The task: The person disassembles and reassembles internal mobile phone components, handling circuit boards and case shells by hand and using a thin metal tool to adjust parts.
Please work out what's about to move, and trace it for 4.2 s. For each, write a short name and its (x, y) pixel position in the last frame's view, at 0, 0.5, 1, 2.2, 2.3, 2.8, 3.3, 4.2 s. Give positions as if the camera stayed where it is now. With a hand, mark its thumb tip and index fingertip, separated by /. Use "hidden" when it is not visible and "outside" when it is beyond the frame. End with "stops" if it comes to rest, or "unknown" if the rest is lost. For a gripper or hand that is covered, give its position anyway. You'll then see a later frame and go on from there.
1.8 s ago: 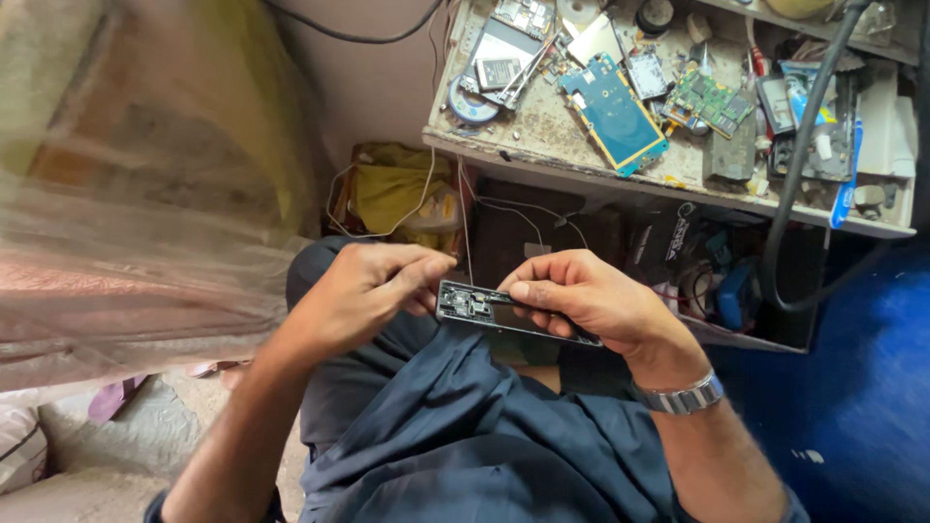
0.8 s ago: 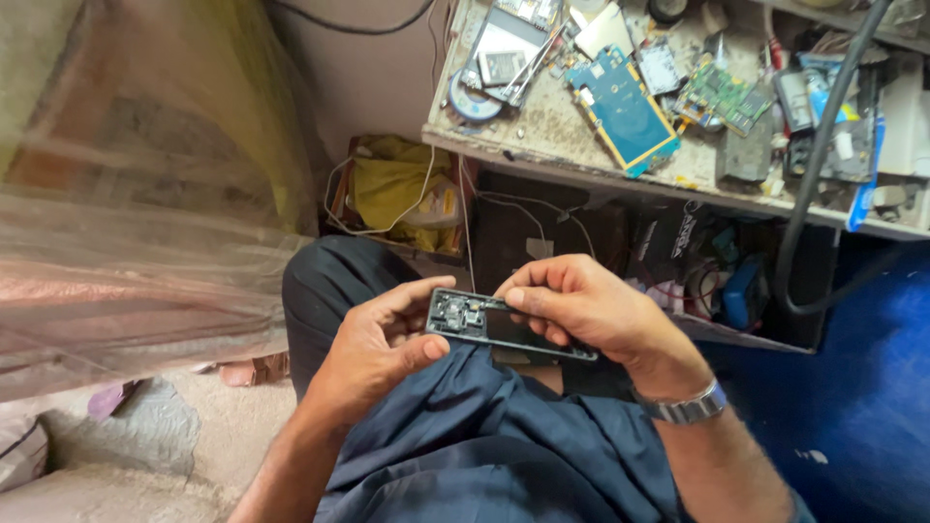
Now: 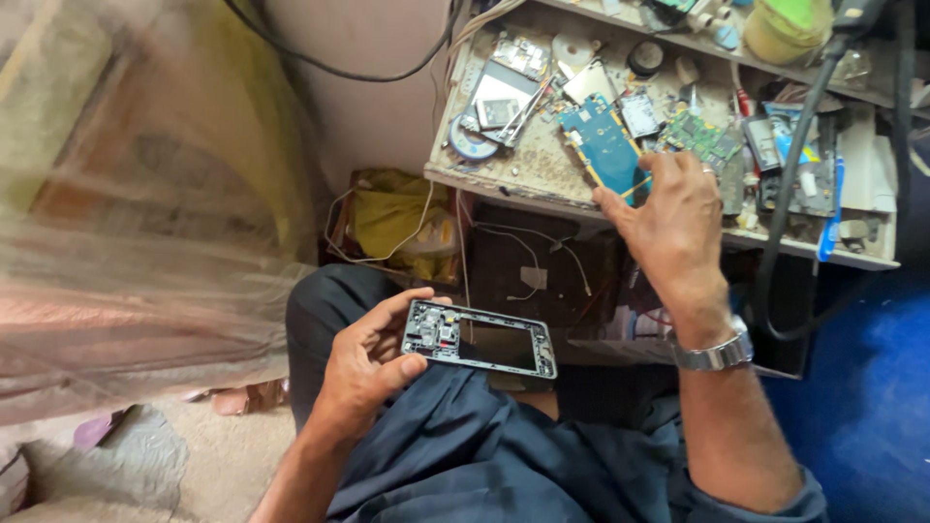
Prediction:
black phone frame with screen: (480, 338) (471, 340) (473, 353) (471, 352) (468, 353) (462, 356) (459, 357) (472, 354)
teal phone motherboard: (606, 148) (627, 135) (600, 266) (626, 181) (622, 178) (606, 170) (606, 170) (639, 173)
left hand: (424, 359)/(427, 292) (420, 362)/(421, 290) (423, 377)/(425, 299) (425, 373)/(425, 304) (422, 375)/(422, 306) (412, 379)/(415, 311) (409, 380)/(411, 313) (418, 375)/(426, 304)
right hand: (598, 198)/(643, 164) (645, 192)/(673, 162) (673, 290)/(607, 286) (657, 187)/(662, 191) (650, 189)/(682, 180) (599, 140)/(601, 130) (605, 97)/(612, 100) (650, 187)/(672, 180)

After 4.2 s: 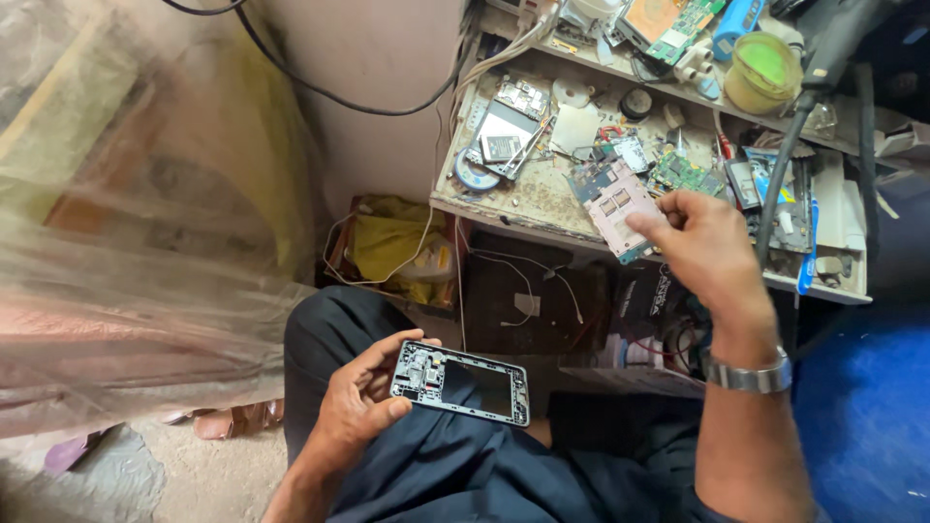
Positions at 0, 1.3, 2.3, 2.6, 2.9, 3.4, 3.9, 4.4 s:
black phone frame with screen: (461, 382) (467, 399) (464, 403) (479, 413) (478, 420) (473, 429) (471, 434) (474, 442)
teal phone motherboard: (619, 208) (572, 396) (557, 388) (502, 418) (480, 419) (474, 429) (473, 432) (476, 440)
left hand: (408, 403)/(417, 333) (415, 421)/(424, 345) (418, 423)/(425, 348) (420, 431)/(427, 352) (419, 445)/(430, 359) (421, 457)/(430, 367) (419, 465)/(431, 374) (421, 418)/(435, 387)
right hand: (629, 222)/(650, 216) (634, 386)/(581, 372) (615, 398)/(545, 374) (531, 480)/(514, 419) (511, 477)/(492, 419) (499, 485)/(481, 432) (496, 485)/(478, 440) (496, 491)/(479, 442)

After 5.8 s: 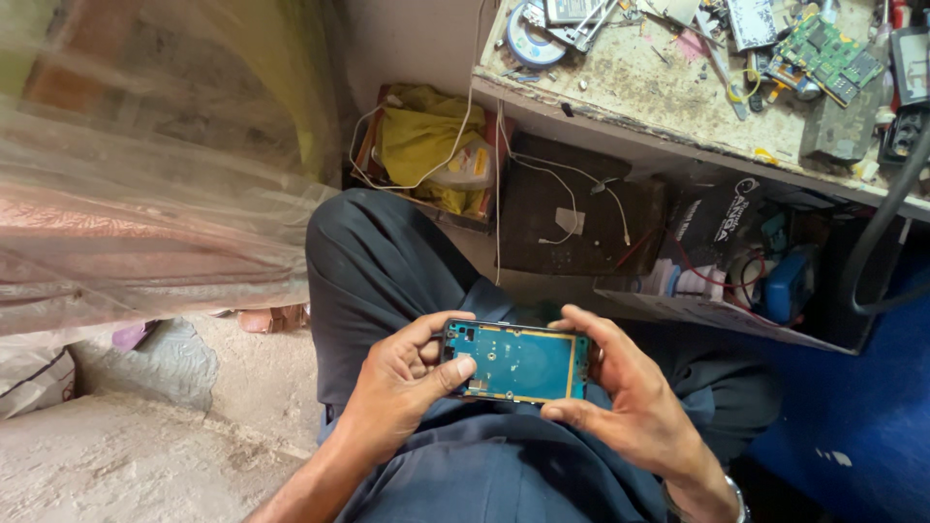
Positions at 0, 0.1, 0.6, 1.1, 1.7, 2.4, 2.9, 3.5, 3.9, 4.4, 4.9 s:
black phone frame with screen: (514, 365) (513, 358) (517, 343) (529, 332) (532, 331) (533, 351) (527, 369) stops
teal phone motherboard: (516, 365) (515, 358) (517, 342) (529, 332) (533, 331) (533, 351) (527, 370) stops
left hand: (467, 361)/(475, 321) (466, 362)/(475, 328) (471, 346)/(469, 297) (487, 333)/(495, 312) (480, 338)/(497, 332) (478, 354)/(495, 341) (477, 367)/(492, 357) stops
right hand: (547, 412)/(563, 315) (553, 397)/(564, 314) (558, 368)/(556, 328) (550, 345)/(543, 329) (557, 343)/(548, 326) (561, 339)/(564, 301) (534, 353)/(531, 332) stops

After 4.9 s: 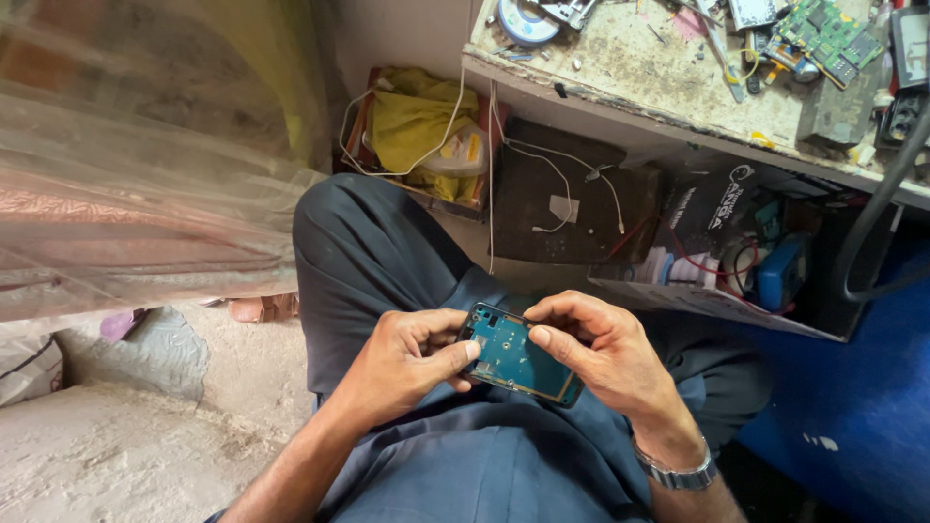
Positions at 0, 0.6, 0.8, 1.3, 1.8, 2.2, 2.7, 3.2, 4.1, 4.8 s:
black phone frame with screen: (523, 354) (517, 380) (520, 376) (519, 370) (518, 338) (512, 352) (513, 342) (510, 346) (523, 327) (520, 342)
teal phone motherboard: (523, 356) (517, 381) (520, 378) (519, 372) (518, 339) (512, 353) (513, 342) (510, 346) (523, 329) (520, 342)
left hand: (473, 348)/(492, 334) (491, 350)/(502, 338) (486, 346)/(503, 337) (488, 341)/(498, 342) (479, 312)/(494, 309) (477, 326)/(497, 310) (488, 356)/(499, 339) (484, 354)/(499, 346) (490, 379)/(496, 383) (489, 396)/(495, 400)
right hand: (536, 335)/(529, 319) (526, 329)/(516, 319) (535, 327)/(524, 313) (511, 362)/(536, 312) (537, 348)/(545, 317) (526, 356)/(515, 321) (528, 348)/(509, 333) (522, 351)/(501, 337) (533, 337)/(512, 333) (525, 347)/(506, 346)

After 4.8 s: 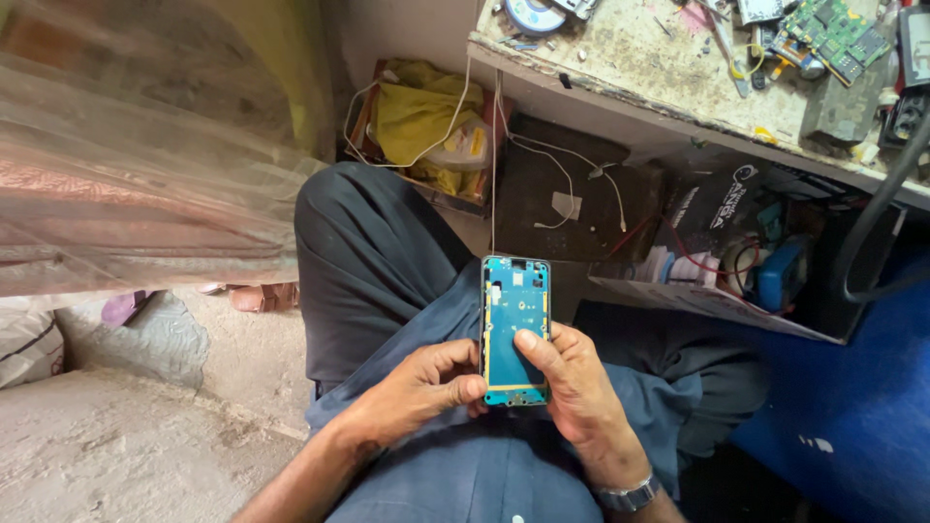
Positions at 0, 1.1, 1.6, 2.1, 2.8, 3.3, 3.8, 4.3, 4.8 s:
black phone frame with screen: (516, 331) (502, 412) (505, 437) (503, 439) (493, 345) (494, 340) (491, 332) (489, 328) (485, 318)
teal phone motherboard: (516, 331) (503, 414) (506, 439) (503, 440) (493, 346) (494, 341) (492, 333) stops
left hand: (484, 384)/(490, 388) (477, 330)/(501, 344) (489, 364)/(505, 370) (481, 371)/(504, 372) (434, 320)/(462, 303) (429, 317)/(462, 299) (429, 316)/(461, 297) (426, 316)/(456, 295) (424, 317)/(452, 296)
right hand: (521, 337)/(502, 335) (505, 408)/(479, 385) (507, 438)/(484, 415) (504, 445)/(477, 418) (480, 398)/(522, 318) (497, 378)/(520, 326) (510, 361)/(511, 350) (510, 356)/(513, 342) (513, 360)/(527, 355)

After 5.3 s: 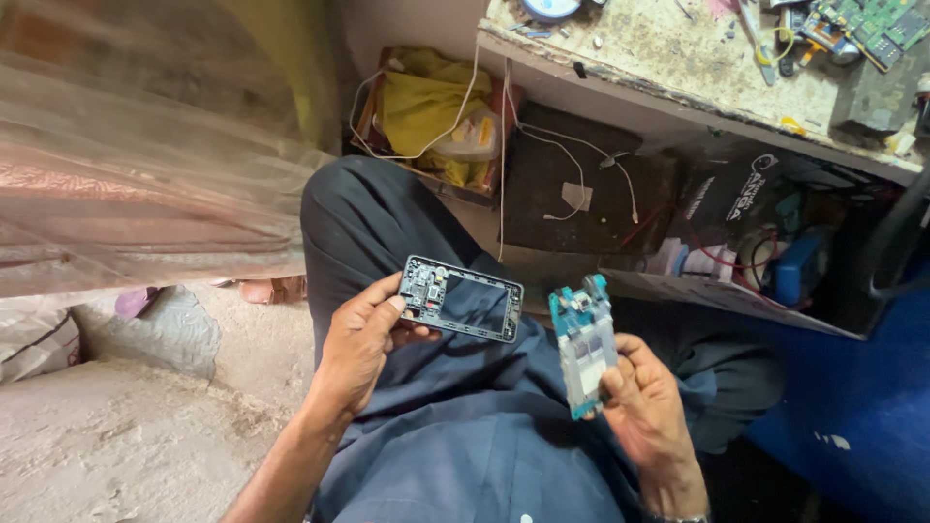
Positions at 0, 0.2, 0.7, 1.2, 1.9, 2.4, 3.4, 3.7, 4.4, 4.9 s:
black phone frame with screen: (459, 299) (471, 309) (494, 324) (503, 329) (500, 338) (498, 340) (501, 340) (501, 339) (503, 343) (508, 330)
teal phone motherboard: (584, 346) (617, 390) (580, 341) (505, 333) (500, 337) (498, 340) (501, 338) (501, 338) (505, 341) (509, 328)
left hand: (399, 296)/(423, 277) (410, 303)/(434, 283) (439, 318)/(460, 303) (445, 318)/(464, 312) (450, 321)/(465, 298) (443, 319)/(462, 299) (453, 335)/(456, 292) (448, 326)/(458, 296) (453, 353)/(460, 300) (456, 341)/(458, 284)
right hand: (617, 372)/(602, 345) (628, 409)/(609, 382) (610, 357)/(558, 332) (506, 374)/(512, 324) (501, 379)/(503, 329) (498, 382)/(496, 332) (501, 381)/(497, 330) (502, 377)/(498, 326) (509, 384)/(499, 332) (515, 369)/(504, 318)

